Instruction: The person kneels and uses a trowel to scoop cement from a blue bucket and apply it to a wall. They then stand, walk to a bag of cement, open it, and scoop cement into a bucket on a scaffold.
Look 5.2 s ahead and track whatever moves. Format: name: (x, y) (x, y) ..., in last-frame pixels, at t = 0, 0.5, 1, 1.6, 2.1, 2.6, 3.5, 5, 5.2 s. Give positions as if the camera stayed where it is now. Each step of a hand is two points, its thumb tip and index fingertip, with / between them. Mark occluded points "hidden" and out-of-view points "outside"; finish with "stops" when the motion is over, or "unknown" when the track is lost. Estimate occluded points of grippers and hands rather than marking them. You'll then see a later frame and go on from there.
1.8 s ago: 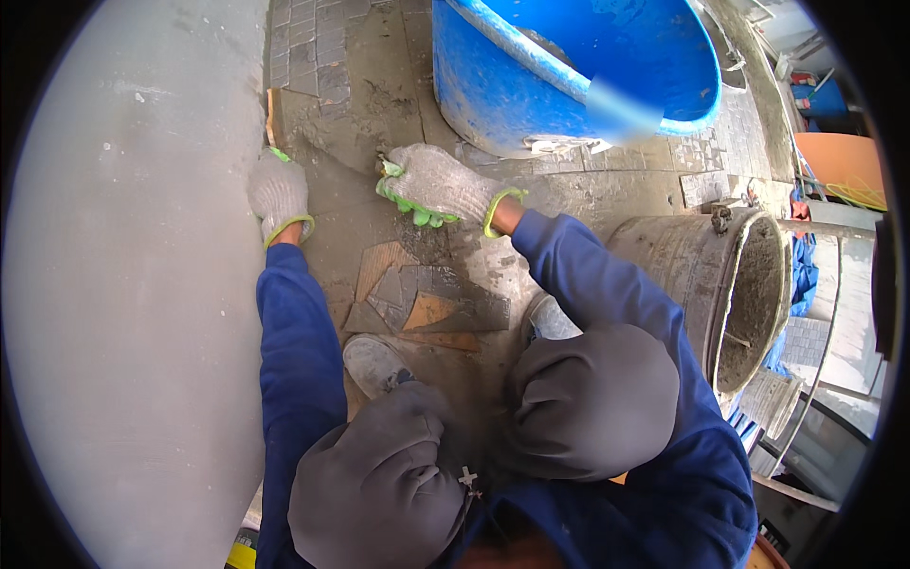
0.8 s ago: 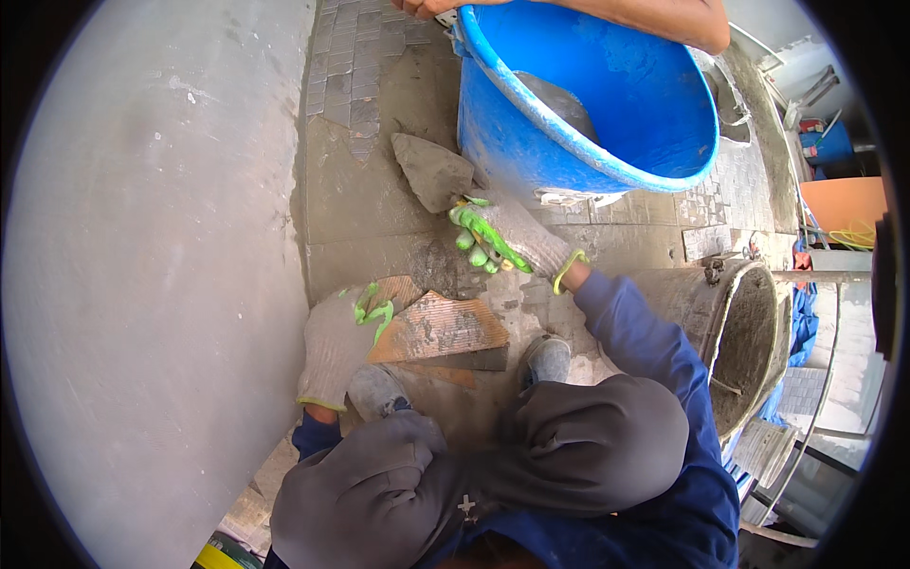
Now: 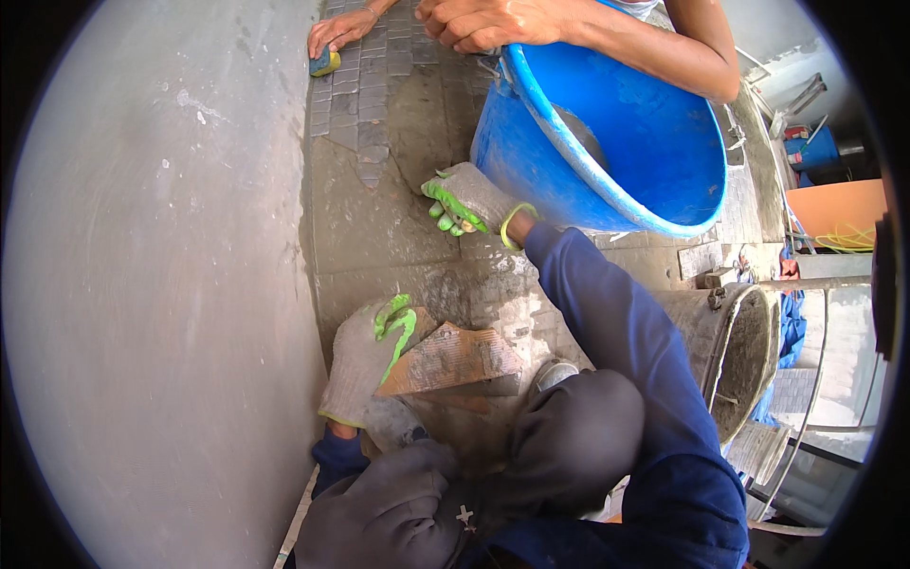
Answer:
pointed metal trowel: (419, 135) (418, 138) (412, 139) (414, 148) (448, 211) (478, 218) (475, 243) (461, 239) (457, 235)
angular broken tile piece with orange back: (348, 114) (348, 114) (348, 114) (347, 90) (344, 84) (359, 195) (397, 374) stops
left hand: (400, 321)/(396, 299) (346, 173)/(339, 164) (332, 157)/(329, 153) (361, 120)/(326, 114) (375, 113)/(324, 91) (378, 246)/(319, 204) (347, 182)/(339, 165) (448, 359)/(444, 346) (440, 350)/(436, 338)
right hand: (440, 171)/(422, 191) (433, 173)/(421, 192) (425, 174)/(412, 190) (462, 172)/(439, 194) (483, 283)/(472, 276) (505, 294)/(495, 290) (513, 308)/(514, 318) (500, 307)/(501, 302) (497, 302)/(502, 292)

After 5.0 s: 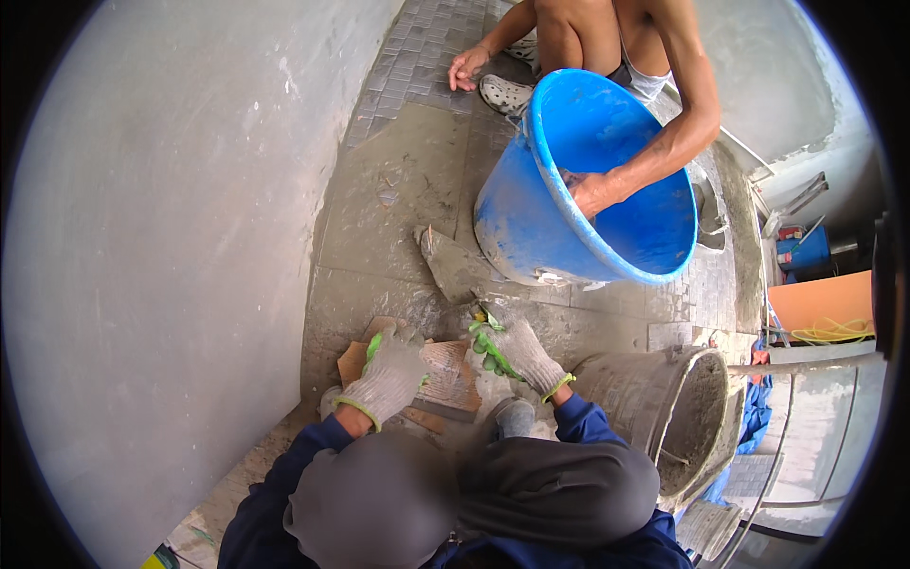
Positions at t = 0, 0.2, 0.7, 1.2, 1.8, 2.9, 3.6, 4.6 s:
pointed metal trowel: (454, 266) (451, 261) (437, 189) (419, 189) (416, 188) (417, 206) (409, 205) (406, 256)
left hand: (416, 374)/(415, 361) (411, 363)/(409, 352) (403, 361)/(398, 345) (368, 250)/(367, 242) (377, 208)/(360, 201) (370, 223)/(357, 219) (369, 229)/(358, 231) (376, 243)/(373, 238)
right hand: (475, 331)/(476, 330) (474, 326)/(479, 321) (447, 242)/(462, 235) (437, 229)/(446, 225) (439, 234)/(449, 224) (437, 253)/(448, 246) (437, 258)/(444, 244) (441, 311)/(440, 284)

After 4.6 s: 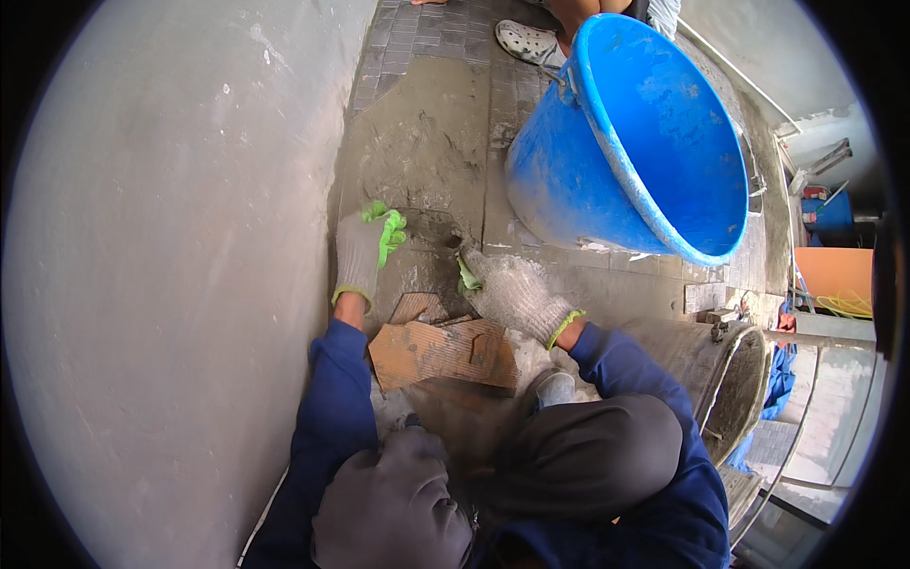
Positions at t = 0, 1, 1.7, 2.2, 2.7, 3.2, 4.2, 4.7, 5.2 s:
pointed metal trowel: (431, 228) (453, 221) (430, 190) (435, 216) (438, 231) (450, 257) (427, 219) (462, 273) (457, 238)
left hand: (395, 214)/(392, 208) (371, 247)/(363, 238) (382, 275)/(371, 262) (369, 283)/(360, 271) (366, 286)/(359, 269) (370, 286)/(364, 275) (368, 295)/(360, 282) (362, 285)/(351, 272) (375, 296)/(363, 283)
right hand: (474, 285)/(471, 255) (484, 279)/(496, 264) (469, 241)/(471, 226) (478, 278)/(476, 253) (483, 286)/(482, 257) (513, 302)/(508, 275) (476, 269)/(471, 244) (515, 287)/(504, 261) (526, 277)/(516, 258)

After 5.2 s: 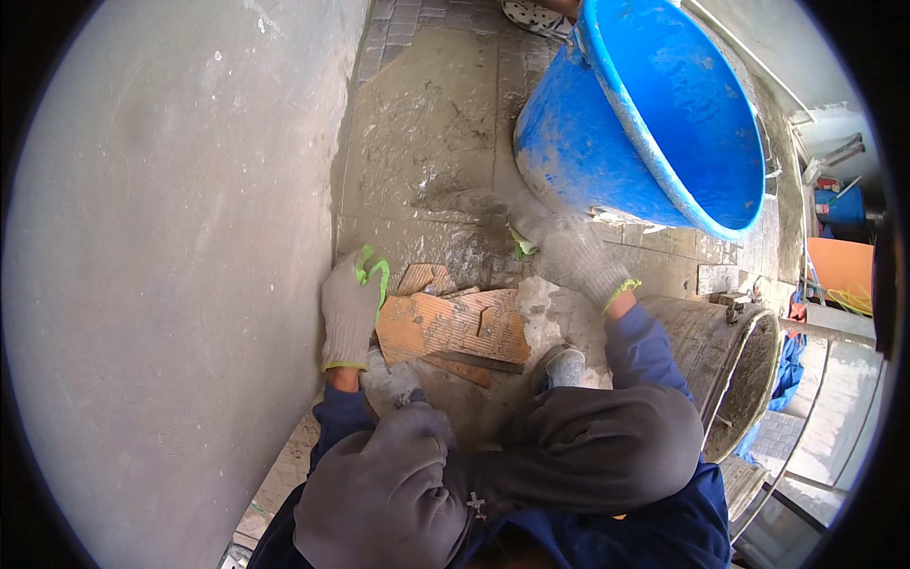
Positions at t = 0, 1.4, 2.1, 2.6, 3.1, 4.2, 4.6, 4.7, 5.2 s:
pointed metal trowel: (469, 208) (459, 246) (450, 68) (444, 63) (440, 64) (407, 58) (433, 87) (481, 106) (508, 213)
broken gray tile piece with mortar-smeared back: (381, 53) (381, 53) (381, 53) (381, 53) (381, 53) (375, 25) (427, 15) (427, 15) (407, 30)
left hand: (385, 267)/(373, 255) (372, 269)/(362, 259) (389, 271)/(384, 255) (374, 272)/(368, 256) (379, 268)/(374, 254) (373, 257)/(370, 242) (381, 182)/(372, 170) (394, 139)/(383, 130) (387, 71)/(378, 63)
right hand: (540, 249)/(530, 230) (534, 272)/(525, 250) (447, 100)/(448, 116) (441, 89)/(445, 105) (435, 89)/(436, 103) (420, 83)/(419, 96) (452, 123)/(451, 135) (489, 149)/(482, 158) (546, 293)/(530, 286)

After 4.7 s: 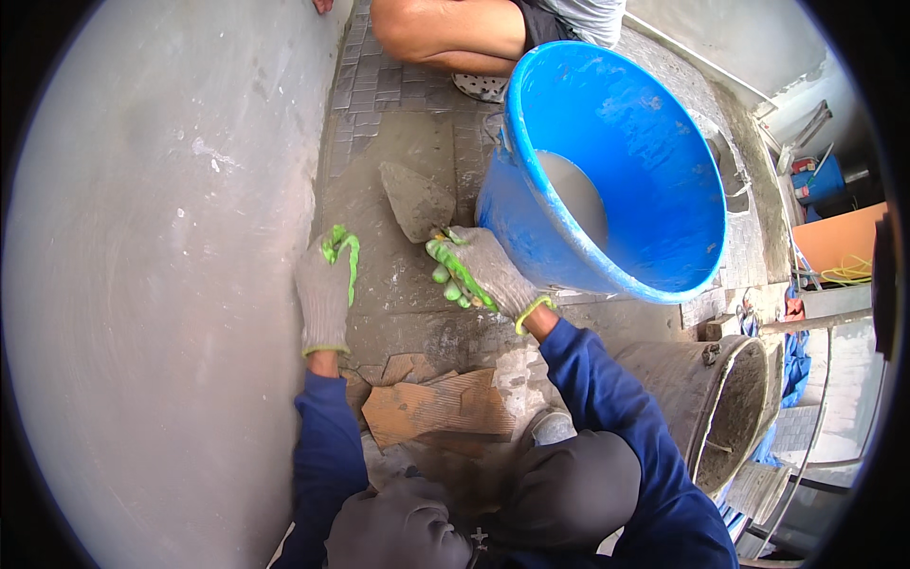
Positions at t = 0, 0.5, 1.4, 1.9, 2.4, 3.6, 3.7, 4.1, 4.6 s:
pointed metal trowel: (417, 202) (459, 300) (472, 312) (462, 315) (456, 317) (456, 324) (455, 323) (445, 316) (410, 146)
left hand: (343, 243)/(333, 233) (334, 164)/(325, 156) (349, 161)/(333, 155) (356, 162)/(331, 149) (365, 161)/(335, 147) (356, 155)/(335, 148) (358, 154)/(339, 150) (360, 143)/(332, 140) (350, 166)/(336, 168)
right hand: (430, 245)/(426, 252) (506, 372)/(492, 365) (509, 383)/(503, 374) (503, 381)/(495, 374) (501, 384)/(491, 372) (500, 388)/(492, 377) (500, 389)/(492, 377) (491, 375)/(481, 367) (403, 178)/(408, 187)

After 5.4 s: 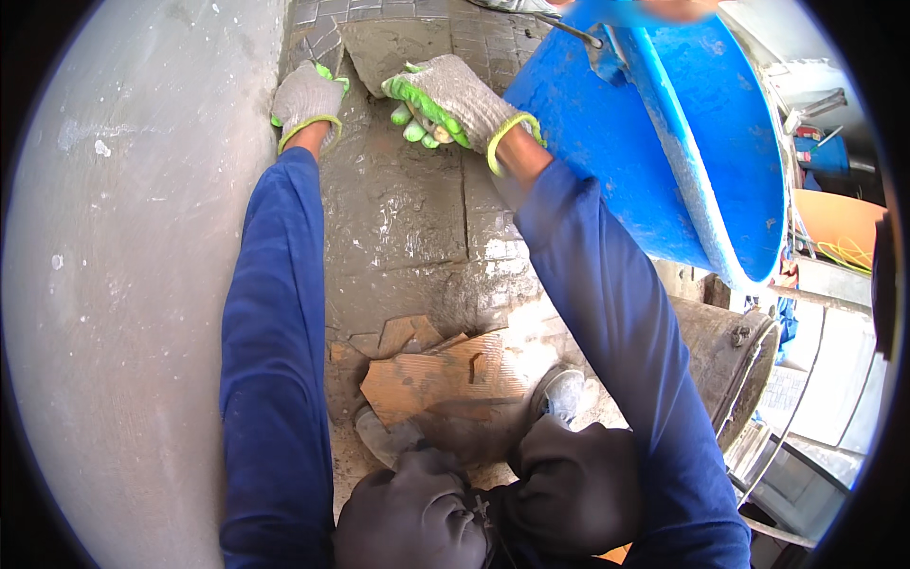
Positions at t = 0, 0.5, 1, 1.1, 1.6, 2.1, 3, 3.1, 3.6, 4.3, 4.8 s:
pointed metal trowel: (380, 54) (417, 128) (485, 235) (481, 239) (474, 203) (388, 206) (533, 376) (562, 406) (554, 413) (509, 368) (504, 377)
broken gray tile piece with mortar-smeared back: (318, 47) (285, 49) (414, 343) (459, 379) (464, 385) (464, 385) (464, 385) (464, 385) (464, 385) (464, 385) hidden
left hand: (341, 81)/(310, 75) (297, 81)/(290, 86) (383, 367)/(374, 345) (423, 397)/(414, 377) (385, 393)/(367, 366) (384, 391)/(369, 366) (443, 426)/(438, 396) (398, 454)/(393, 417) outside/(580, 553) (526, 543)/(522, 499) (466, 427)/(444, 390)
right hand: (388, 81)/(382, 98) (456, 204)/(447, 198) (532, 325)/(526, 300) (530, 325)/(527, 302) (502, 283)/(509, 261) (456, 286)/(465, 254) (600, 416)/(593, 376) (634, 435)/(636, 400) (629, 442)/(622, 422) (595, 420)/(582, 391) (542, 425)/(532, 411)

